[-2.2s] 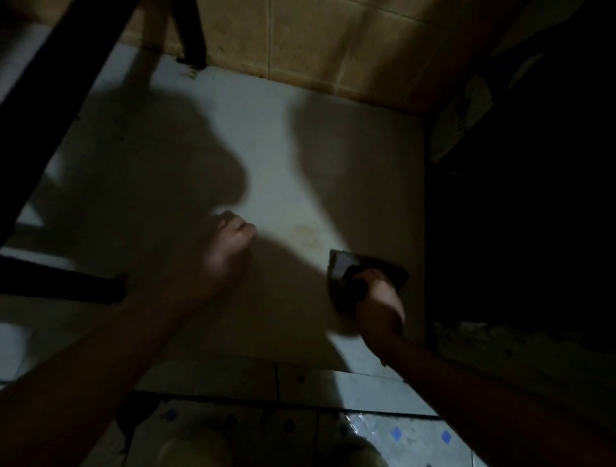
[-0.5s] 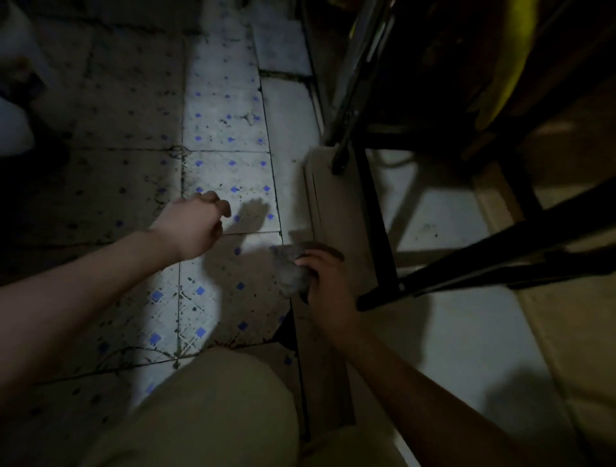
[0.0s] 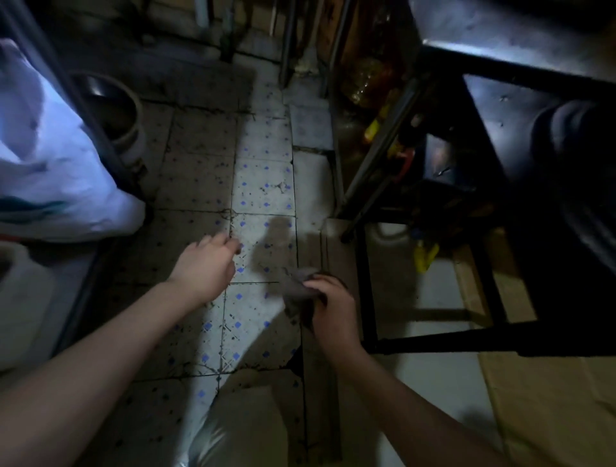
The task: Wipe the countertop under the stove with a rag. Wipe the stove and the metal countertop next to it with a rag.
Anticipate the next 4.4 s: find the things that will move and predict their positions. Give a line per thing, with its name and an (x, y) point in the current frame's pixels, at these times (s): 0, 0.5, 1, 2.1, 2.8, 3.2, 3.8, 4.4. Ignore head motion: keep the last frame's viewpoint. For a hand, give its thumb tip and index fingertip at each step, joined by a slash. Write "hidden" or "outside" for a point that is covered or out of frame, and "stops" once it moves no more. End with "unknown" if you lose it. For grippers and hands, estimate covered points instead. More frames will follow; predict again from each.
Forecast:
gray rag: (304, 289) (375, 291) outside (605, 282) outside (572, 270) (602, 274) (521, 121)
left hand: (232, 257)/(239, 243) (244, 222)/(259, 206) (427, 177)/(431, 177) (454, 164)/(470, 168) (501, 174)/(494, 178) (469, 118)/(477, 125) (466, 59)/(483, 74) (494, 8)/(498, 28)
right hand: (320, 296)/(302, 284) (408, 314)/(376, 282) outside (605, 302)/(587, 280) outside/(614, 309) (563, 293)/(550, 266) (589, 270)/(578, 261) (523, 135)/(526, 135)

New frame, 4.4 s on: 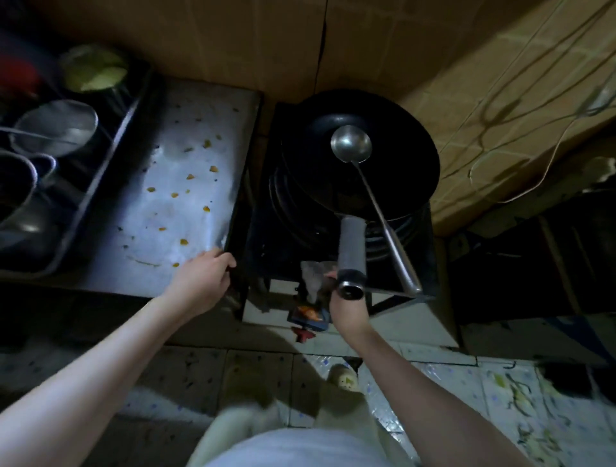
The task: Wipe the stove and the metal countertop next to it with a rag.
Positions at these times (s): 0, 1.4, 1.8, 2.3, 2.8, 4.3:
gray rag: (319, 278) (257, 226) (277, 257) (253, 254) (199, 240) (121, 253)
left hand: (226, 269)/(234, 260) (149, 253)/(158, 246) (146, 257)/(155, 248) (114, 283)/(124, 273) (88, 295)/(100, 283) (62, 297)/(71, 284)
right hand: (335, 289)/(329, 279) (261, 239)/(256, 229) (280, 274)/(271, 259) (261, 266)/(250, 257) (215, 243)/(206, 233) (127, 266)/(119, 252)

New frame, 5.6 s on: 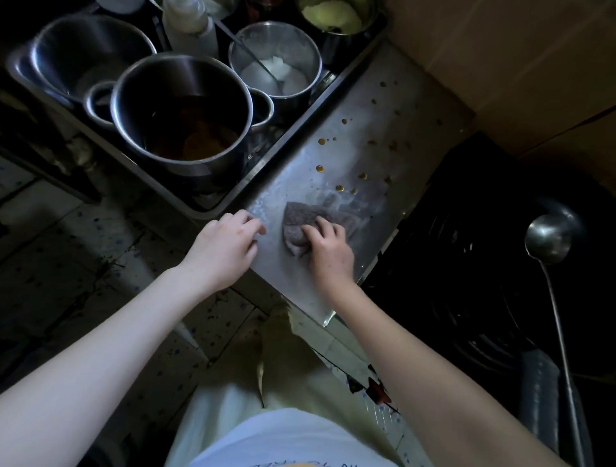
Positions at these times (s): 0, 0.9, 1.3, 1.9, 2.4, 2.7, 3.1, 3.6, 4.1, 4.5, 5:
gray rag: (310, 224) (288, 202) (353, 194) (372, 172) (328, 167) (352, 139) (334, 149) (378, 132) (389, 137) (382, 143) (405, 101)
left hand: (256, 237)/(263, 228) (245, 238)/(252, 227) (252, 235)/(257, 225) (274, 225)/(279, 216) (290, 215)/(295, 206) (277, 213)/(283, 204) (295, 199)/(301, 189) (302, 191)/(307, 181) (316, 191)/(320, 180) (339, 177)/(341, 167) (343, 165)/(347, 156)
right hand: (316, 245)/(307, 222) (291, 222)/(286, 202) (352, 211)/(347, 192) (380, 188)/(372, 171) (335, 175)/(327, 165) (356, 140)/(351, 131) (347, 160)/(335, 146) (389, 140)/(379, 133) (396, 146)/(386, 136) (388, 151)/(379, 142) (420, 107)/(412, 97)

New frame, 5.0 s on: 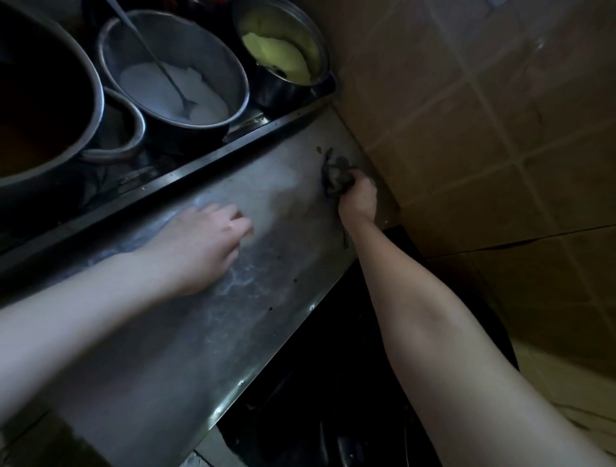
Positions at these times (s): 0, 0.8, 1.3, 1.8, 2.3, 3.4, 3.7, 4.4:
gray rag: (339, 175) (321, 150) (340, 149) (265, 176) (283, 157) (50, 289) (1, 343) outside
left hand: (246, 237)/(256, 225) (237, 221)/(247, 207) (237, 220)/(249, 208) (220, 227)/(232, 215) (171, 260)/(189, 243) outside outside outside
right hand: (352, 187)/(347, 173) (335, 162)/(326, 149) (351, 163)/(349, 152) (278, 197)/(270, 183) (295, 167)/(290, 150) (126, 295)/(123, 266) (92, 346)/(88, 300) (70, 397)/(87, 333)

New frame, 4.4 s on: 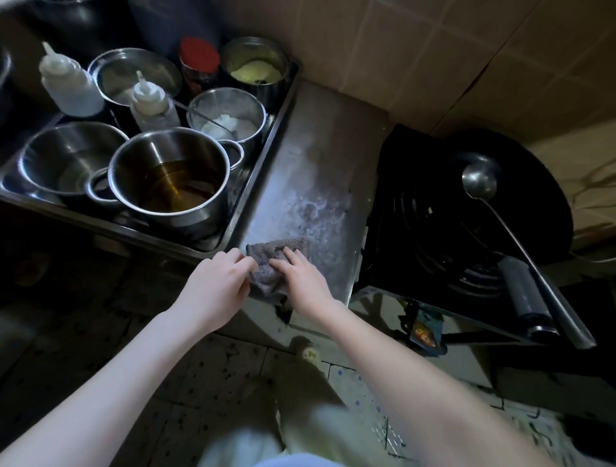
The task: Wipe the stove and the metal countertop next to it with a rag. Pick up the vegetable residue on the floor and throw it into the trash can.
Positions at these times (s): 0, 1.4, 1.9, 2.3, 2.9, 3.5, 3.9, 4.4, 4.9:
gray rag: (273, 265) (329, 291) hidden hidden hidden hidden hidden hidden hidden
left hand: (245, 277)/(253, 267) (469, 349)/(479, 337) (584, 412)/(598, 402) outside outside outside outside outside outside
right hand: (285, 283)/(272, 256) (554, 411)/(555, 376) outside outside outside outside outside outside outside

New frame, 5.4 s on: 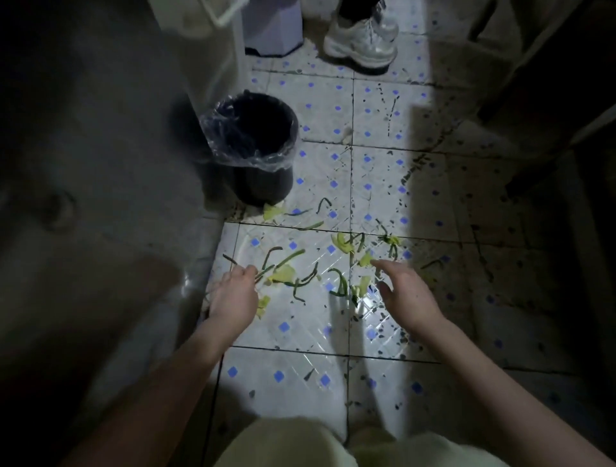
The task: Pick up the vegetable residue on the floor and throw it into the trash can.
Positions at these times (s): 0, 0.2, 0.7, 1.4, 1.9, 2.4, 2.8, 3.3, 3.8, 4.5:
bunch of green beans and small leaf scrap: (261, 303) (261, 303) (261, 303) (265, 282) (246, 268) (253, 266) (252, 275) (253, 276) (259, 261) (258, 155)
bunch of green beans and broad lettuce leaf: (289, 276) (289, 276) (289, 276) (289, 276) (289, 276) (289, 276) (281, 277) (288, 286) (296, 281) (310, 181)
left hand: (247, 286)/(252, 271) (254, 298)/(255, 284) (253, 308)/(261, 299) (253, 283)/(261, 273) (242, 274)/(234, 262) (241, 274)/(246, 264) (242, 281)/(245, 272) (242, 281)/(246, 270) (245, 268)/(253, 252) (232, 163)/(245, 138)
right hand: (380, 283)/(371, 260) (364, 289)/(353, 270) (358, 292)/(347, 274) (361, 295)/(352, 279) (346, 298)/(337, 283) (324, 290)/(313, 274) (302, 288)/(278, 268) (303, 292)/(292, 285) (313, 279)/(301, 276) (323, 176)/(311, 174)

